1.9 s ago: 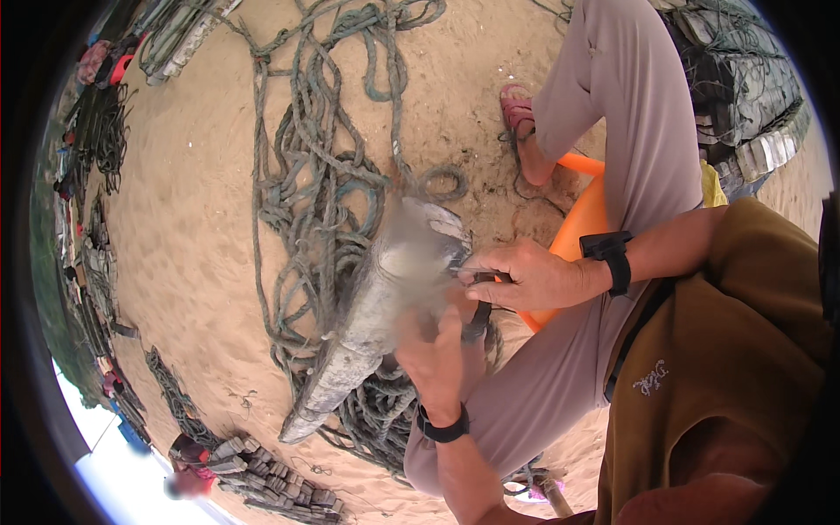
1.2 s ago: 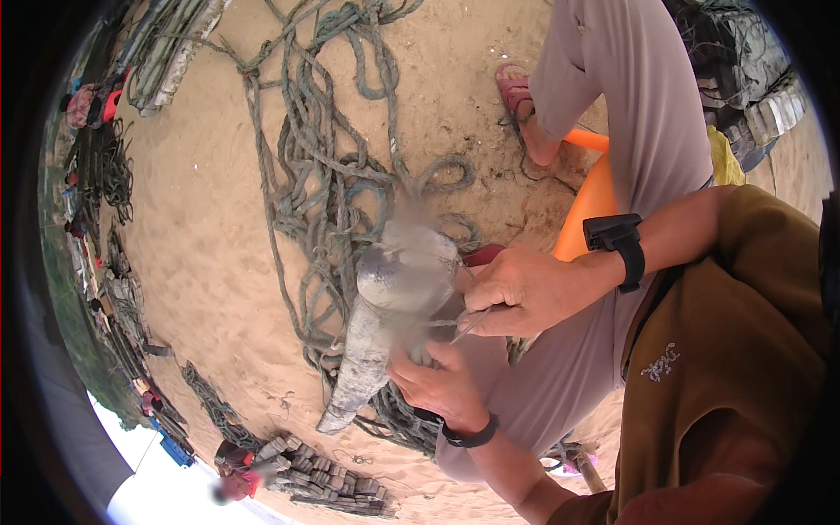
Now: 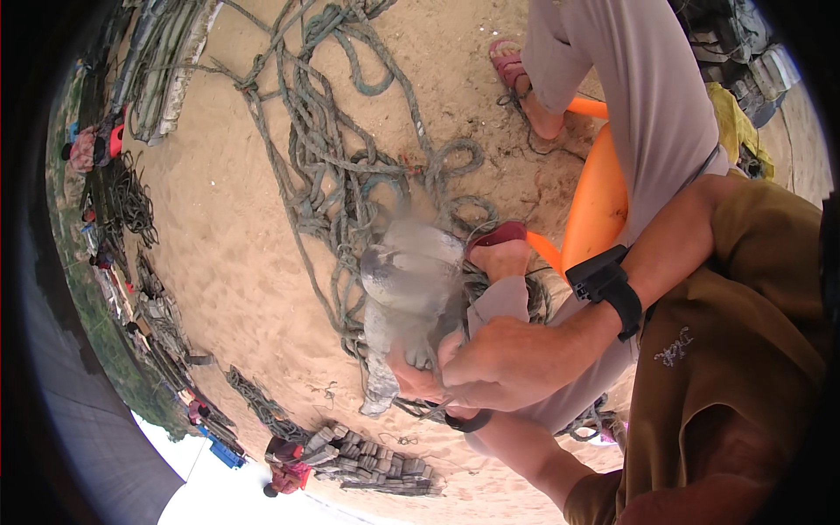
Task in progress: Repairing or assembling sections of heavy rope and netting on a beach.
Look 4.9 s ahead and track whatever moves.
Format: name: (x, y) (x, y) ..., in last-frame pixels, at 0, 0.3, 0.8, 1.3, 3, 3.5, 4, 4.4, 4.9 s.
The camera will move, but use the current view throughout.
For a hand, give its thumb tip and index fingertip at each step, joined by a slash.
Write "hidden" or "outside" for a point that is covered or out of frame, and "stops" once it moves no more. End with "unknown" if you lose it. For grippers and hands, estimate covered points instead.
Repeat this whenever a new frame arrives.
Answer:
long gray wrapped float: (400, 308) (399, 310) (439, 297) (459, 303) (422, 353) (427, 359) stops
metal needle with ring end: (499, 353) (507, 364) (397, 116) (419, 147) (487, 218) (494, 232) (511, 242) (513, 239) (484, 224)
thin gray-green twine: (433, 365) (464, 355) (490, 173) (442, 177) (461, 245) (475, 256) (491, 262) (480, 257) (471, 262)
thick gray-green rope: (428, 151) (428, 151) (428, 151) hidden (449, 174) (457, 189) (465, 192) (457, 187) (455, 186)
left hand: (415, 345)/(398, 338) (400, 341)/(398, 333) (416, 308)/(407, 295) (439, 301)/(434, 298) (460, 266)/(457, 283) (470, 273)/(470, 284) (486, 275)/(482, 294) (476, 277)/(469, 276) (482, 274)/(473, 270)
right hand: (455, 396)/(469, 380) (522, 378)/(548, 340) (384, 163)/(445, 175) (372, 115)/(398, 146) (512, 245)/(498, 244) (503, 262)/(506, 252) (522, 277)/(526, 269) (527, 262)/(526, 255) (512, 253)/(499, 253)

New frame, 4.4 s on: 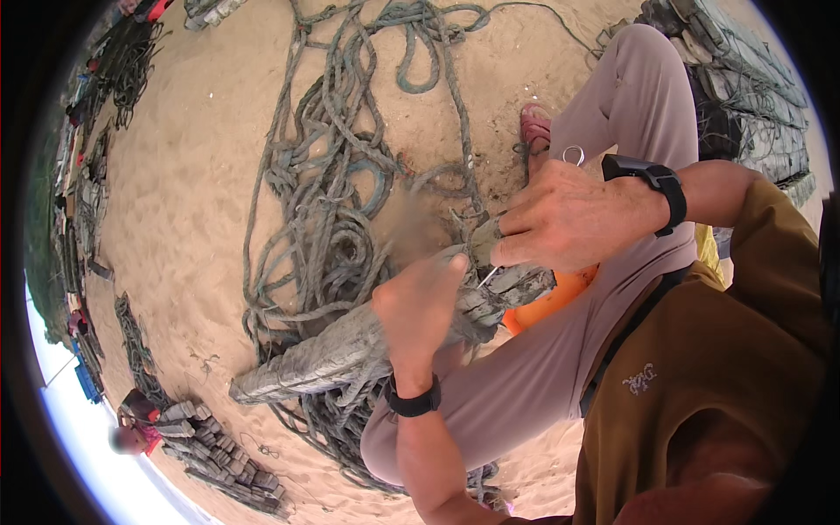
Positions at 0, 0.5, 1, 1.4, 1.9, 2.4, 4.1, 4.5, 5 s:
long gray wrapped float: (367, 336) (371, 339) (379, 338) (379, 340) (375, 339) (377, 341) (386, 276) (386, 288) (383, 275)
metal needle with ring end: (522, 230) (500, 208) (507, 228) (527, 247) (517, 219) (526, 242) (461, 251) (458, 271) (481, 190)
thin gray-green twine: (483, 236) (469, 241) (479, 250) (496, 250) (480, 241) (491, 247) (442, 263) (441, 276) (423, 237)
thick gray-green rope: (470, 181) (465, 184) (468, 190) (473, 189) (473, 182) (477, 182) (536, 121) (518, 130) (536, 111)
left hand: (457, 265)/(447, 266) (465, 265)/(453, 262) (480, 265)/(457, 285) (478, 261)/(457, 283) (471, 261)/(457, 272) (474, 255)/(455, 279) (405, 224)/(405, 242) (390, 243)/(390, 256) (400, 274)/(386, 281)
right hand: (526, 258)/(530, 248) (512, 247)/(503, 239) (509, 265)/(516, 250) (520, 275)/(531, 264) (526, 245)/(523, 240) (520, 270)/(530, 263) (474, 259)/(480, 252) (482, 281)/(485, 270) (445, 228)/(428, 219)

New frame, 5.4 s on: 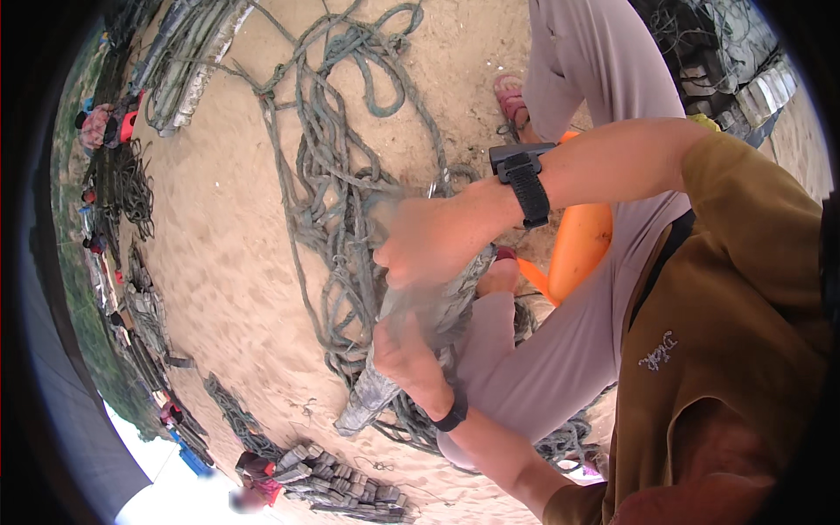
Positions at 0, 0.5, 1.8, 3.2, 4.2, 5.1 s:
long gray wrapped float: (413, 315) (413, 313) (384, 340) (391, 331) (387, 333) (393, 339)
metal needle with ring end: (427, 217) (438, 205) (456, 287) (439, 298) (441, 266) (470, 288)
thin gray-green twine: (407, 291) (414, 288) (424, 290) (397, 307) (423, 271) (435, 280)
thick gray-green rope: (440, 157) (434, 158) (424, 186) (428, 195) (445, 159) (443, 158)
left hand: (406, 308)/(408, 318) (399, 307)/(406, 316) (383, 298)/(394, 310) (366, 317)/(390, 330) (394, 269)/(407, 290) (396, 265)/(405, 294)
right hand: (428, 280)/(426, 267) (437, 279)/(436, 269) (484, 293)/(468, 279) (448, 304)/(446, 300) (435, 285)/(450, 273) (459, 291)/(473, 281)

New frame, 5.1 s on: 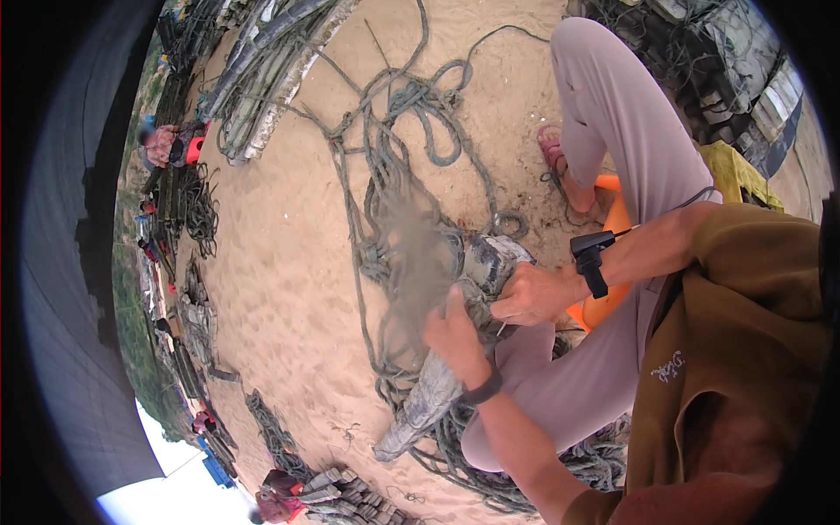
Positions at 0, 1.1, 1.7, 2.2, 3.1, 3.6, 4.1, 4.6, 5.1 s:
long gray wrapped float: (444, 354) (442, 354) (444, 364) (443, 357) (437, 358) (421, 356) (426, 355) (439, 340) (438, 344)
metal needle with ring end: (512, 312) (526, 277) (532, 272) (547, 324) (506, 293) (549, 317) (505, 269) (503, 291) (540, 310)
thin gray-green twine: (483, 304) (490, 296) (492, 293) (512, 306) (486, 294) (501, 278) (476, 295) (493, 292) (490, 297)
left hand: (451, 291)/(457, 317) (461, 287)/(462, 305) (461, 286)/(462, 315) (442, 288)/(441, 305) (452, 286)/(452, 304) (424, 297)/(431, 313) (424, 306)/(444, 313) (472, 316)/(486, 317) (459, 331)/(466, 337)
right hand: (503, 315)/(514, 307) (509, 307)/(522, 289) (513, 316)/(526, 287) (569, 329)/(572, 311) (493, 295)/(502, 287) (556, 328)/(551, 316) (492, 299)/(494, 285) (498, 300)/(498, 295) (494, 292)/(508, 306)

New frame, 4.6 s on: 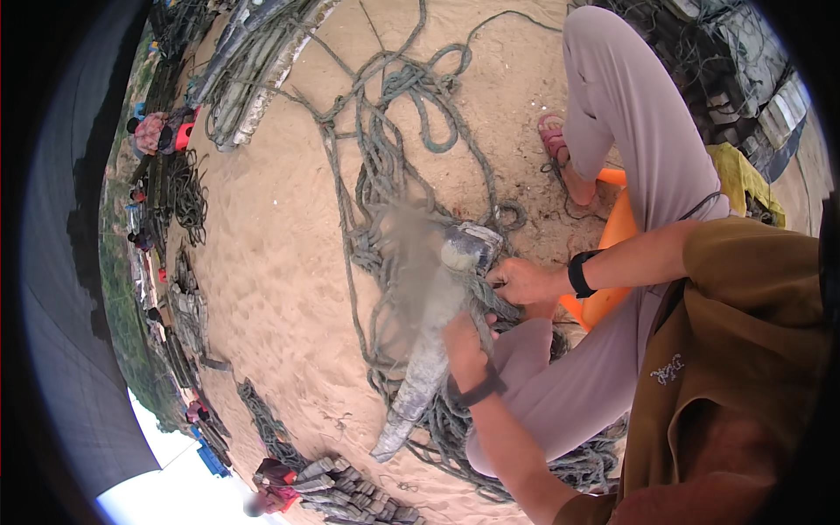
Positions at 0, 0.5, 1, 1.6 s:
long gray wrapped float: (433, 335) (432, 340) (434, 343) (449, 342)
metal needle with ring end: (499, 285) (538, 307) (527, 278) hidden
thin gray-green twine: (488, 286) (486, 292) (524, 293) (525, 300)
left hand: (467, 311)/(482, 311) (453, 326)/(460, 331) (552, 321)/(557, 316) (536, 311)/(532, 309)
right hand: (494, 294)/(494, 289) (491, 287)/(505, 302) (480, 262)/(490, 279) (540, 276)/(546, 276)

